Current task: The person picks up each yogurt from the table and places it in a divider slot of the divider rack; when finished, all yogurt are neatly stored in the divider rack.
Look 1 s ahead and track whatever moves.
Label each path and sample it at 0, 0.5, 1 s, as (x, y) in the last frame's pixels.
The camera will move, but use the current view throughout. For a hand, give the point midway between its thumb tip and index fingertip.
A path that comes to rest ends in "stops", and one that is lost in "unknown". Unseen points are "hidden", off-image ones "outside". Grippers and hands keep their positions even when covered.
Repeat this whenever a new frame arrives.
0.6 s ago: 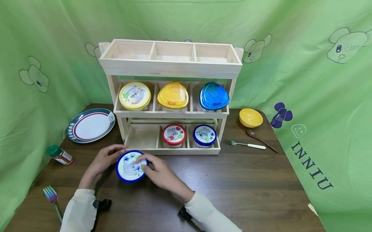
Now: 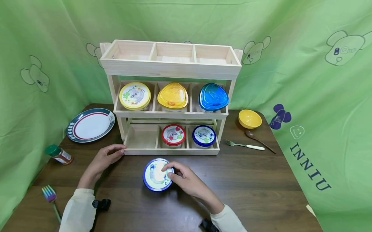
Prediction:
yogurt cup with blue-rimmed lid: (158, 175) (144, 140) (139, 134)
right hand: (166, 173) (152, 141) (145, 134)

